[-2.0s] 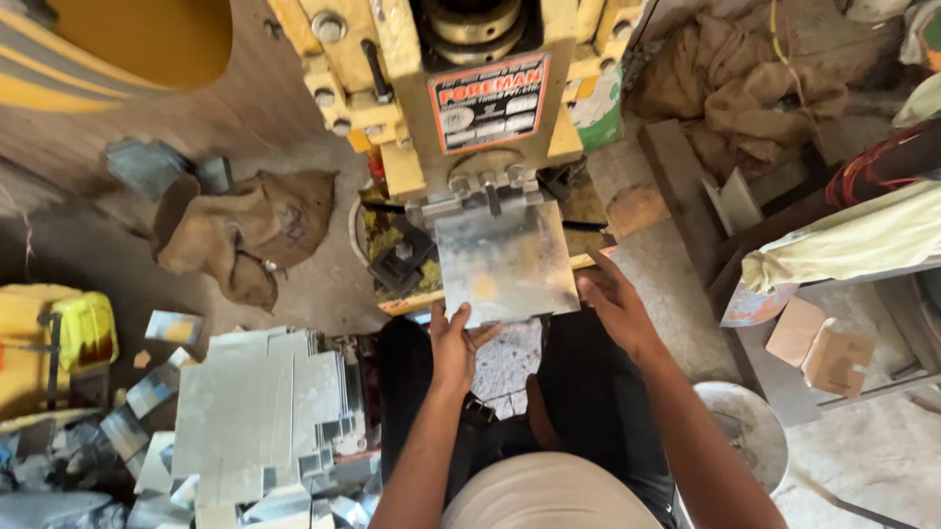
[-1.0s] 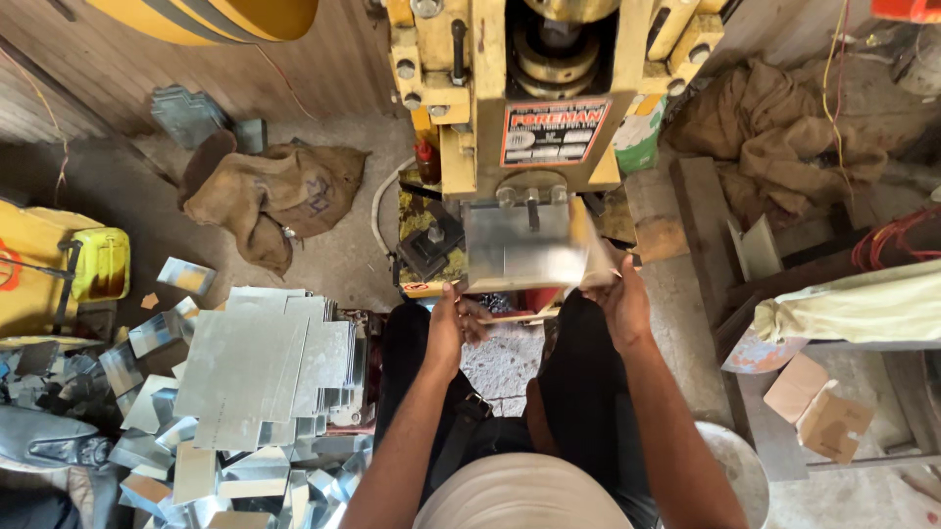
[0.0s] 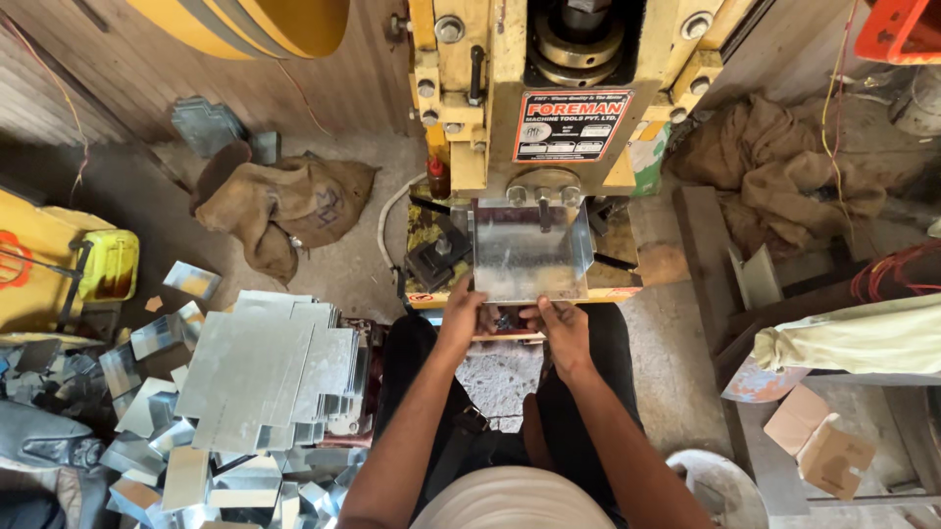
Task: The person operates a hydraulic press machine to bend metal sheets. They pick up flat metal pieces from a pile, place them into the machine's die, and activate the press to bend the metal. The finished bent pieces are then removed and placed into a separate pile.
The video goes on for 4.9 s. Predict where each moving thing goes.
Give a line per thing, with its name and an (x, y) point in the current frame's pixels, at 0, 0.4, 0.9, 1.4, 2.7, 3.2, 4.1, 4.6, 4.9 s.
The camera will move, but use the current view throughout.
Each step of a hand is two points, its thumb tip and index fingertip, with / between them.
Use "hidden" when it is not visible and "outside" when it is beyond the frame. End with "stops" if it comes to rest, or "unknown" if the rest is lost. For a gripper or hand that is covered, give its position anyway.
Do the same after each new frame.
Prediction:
notched silver metal sheet: (529, 257) (529, 250) (545, 256) (539, 244) (534, 239) (446, 314) hidden hidden hidden
notched silver metal sheet: (243, 376) (243, 376) (243, 376) (243, 376) (243, 376) (243, 376) (237, 375) (253, 364) (439, 331)
left hand: (480, 294)/(482, 271) (503, 339)/(519, 328) (533, 283)/(542, 303) (510, 295)/(484, 257) (503, 296)/(470, 256) (467, 380)/(471, 368) (230, 340)/(175, 350) (232, 358)/(215, 366) (390, 307)/(371, 310)
right hand: (541, 296)/(532, 300) (543, 295)/(532, 297) (614, 281)/(569, 282) (568, 279)/(603, 255) (597, 263)/(590, 250) (506, 327)/(506, 306) (432, 420)/(408, 415) (500, 381)/(474, 375) (517, 422)/(505, 375)

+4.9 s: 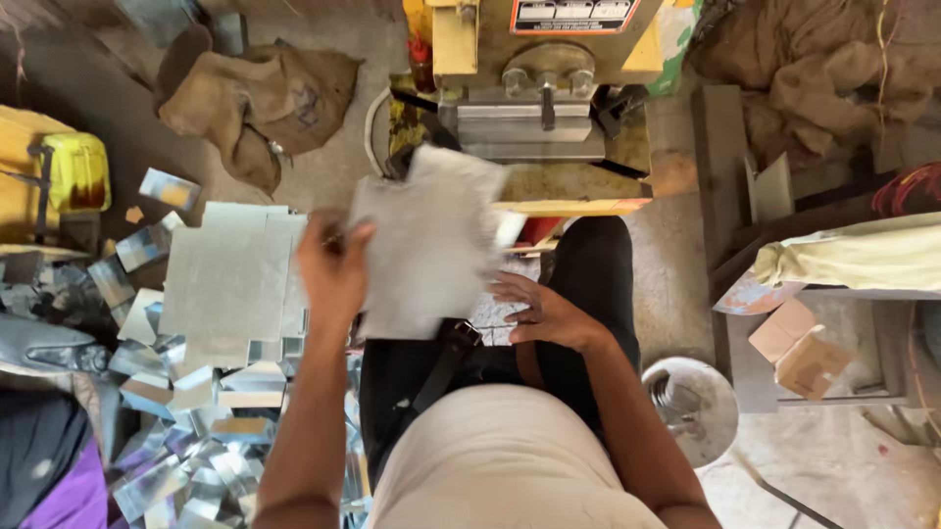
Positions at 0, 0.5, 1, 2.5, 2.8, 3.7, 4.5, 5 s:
notched silver metal sheet: (426, 244) (513, 190) (530, 181) (516, 179) (522, 152) (533, 199) (527, 173) (520, 163)
left hand: (371, 219)/(350, 223) (463, 228)/(440, 192) (478, 243)/(469, 221) (422, 214)/(459, 217) (418, 214)/(463, 216) (493, 241)/(487, 202) (443, 211)/(468, 223) (435, 191)/(497, 203)
right hand: (512, 334)/(499, 287) (580, 204)/(573, 202) (598, 217)/(591, 200) (631, 202)/(588, 185) (622, 152)/(584, 162) (639, 241)/(632, 231) (626, 203)/(574, 208) (597, 153)/(570, 156)

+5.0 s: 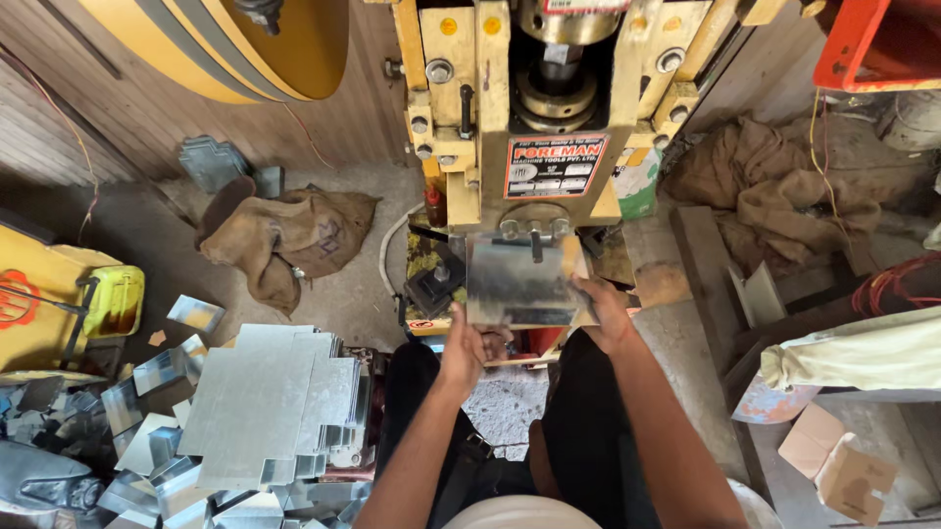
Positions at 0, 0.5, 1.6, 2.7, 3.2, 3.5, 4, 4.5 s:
notched silver metal sheet: (525, 281) (526, 278) (532, 263) (525, 263) (526, 258) (535, 267) (526, 318) (167, 474)
left hand: (451, 302)/(506, 313) (486, 321)/(486, 308) (535, 281)/(536, 299) (485, 302)/(468, 269) (485, 292)/(456, 262) (504, 304)/(477, 271) (467, 410)/(462, 389) (375, 365)/(384, 361)
right hand: (592, 273)/(569, 274) (535, 325)/(526, 320) (566, 317)/(547, 323) (564, 300)/(576, 269) (565, 285)/(582, 269) (566, 293)/(576, 269) (590, 320)/(586, 299) (449, 395)/(434, 389)

